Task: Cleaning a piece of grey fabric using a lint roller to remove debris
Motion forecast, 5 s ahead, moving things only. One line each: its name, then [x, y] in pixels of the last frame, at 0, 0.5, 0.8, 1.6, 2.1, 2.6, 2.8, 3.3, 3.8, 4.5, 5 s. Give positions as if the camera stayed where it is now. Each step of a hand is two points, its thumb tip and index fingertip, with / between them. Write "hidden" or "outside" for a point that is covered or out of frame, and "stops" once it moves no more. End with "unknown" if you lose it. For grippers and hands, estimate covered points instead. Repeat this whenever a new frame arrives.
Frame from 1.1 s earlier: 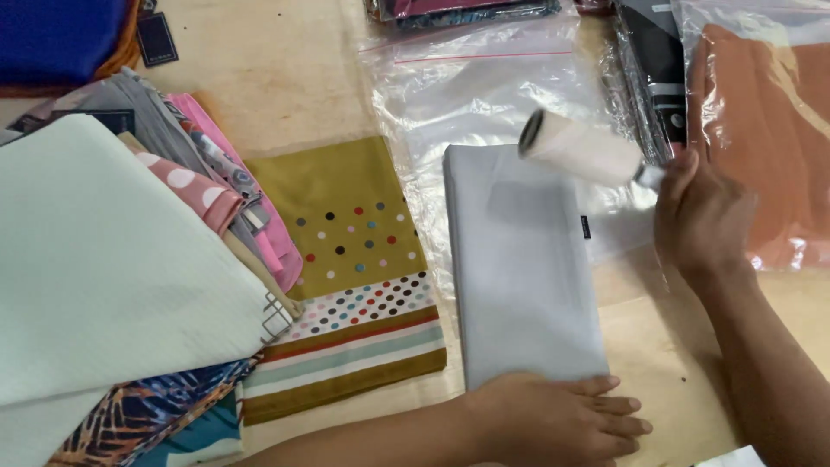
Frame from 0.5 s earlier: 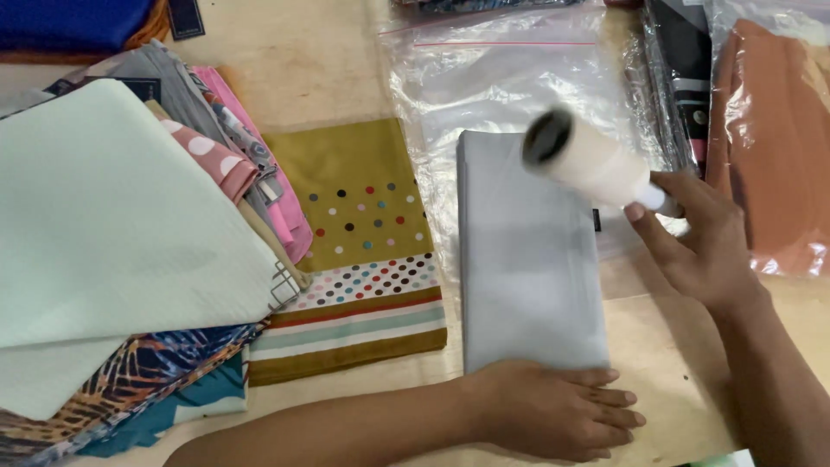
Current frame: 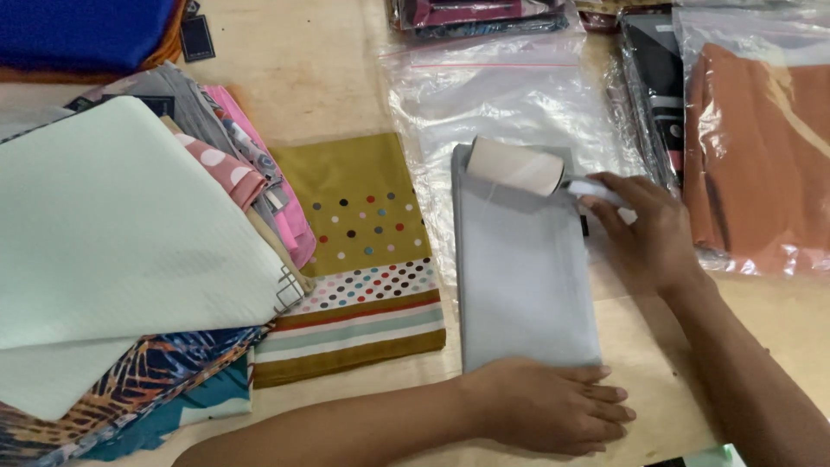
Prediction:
white lint roller: [536, 174] [541, 163] [532, 239] [537, 190] [528, 182] [568, 292] [550, 192] [530, 236] [546, 237] [534, 210] [537, 195]
right hand: [589, 202]/[593, 173] [590, 192]/[600, 174] [576, 234]/[577, 213] [593, 175]/[613, 200] [585, 206]/[593, 185] [598, 228]/[600, 234] [616, 176]/[627, 195] [582, 241]/[596, 231] [591, 236]/[614, 241] [582, 220]/[598, 199] [588, 207]/[593, 187]

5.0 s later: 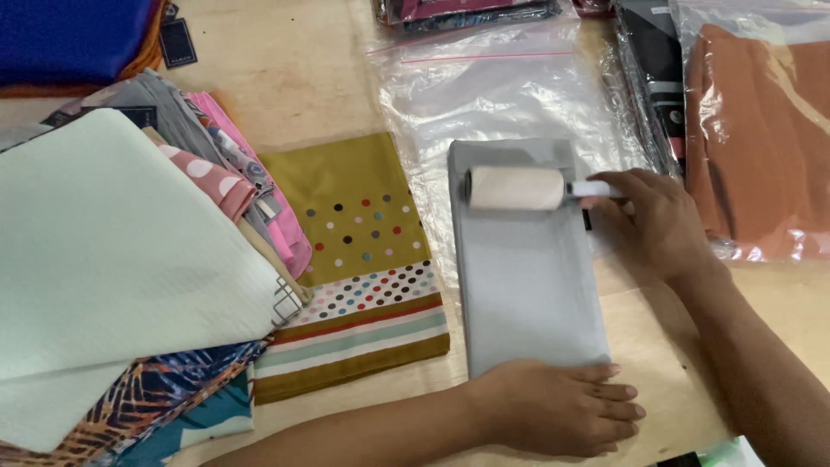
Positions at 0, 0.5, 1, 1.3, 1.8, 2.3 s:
white lint roller: [537, 189] [535, 218] [529, 193] [590, 139] [594, 337] [565, 294]
left hand: [611, 451]/[633, 428] [608, 449]/[629, 431] [613, 449]/[622, 431] outside [502, 208]/[522, 176] [501, 208]/[518, 171]
right hand: [590, 200]/[593, 178] [585, 223]/[593, 198] [579, 206]/[589, 188] [644, 170]/[657, 168] [659, 381]/[657, 337] [629, 335]/[628, 299]

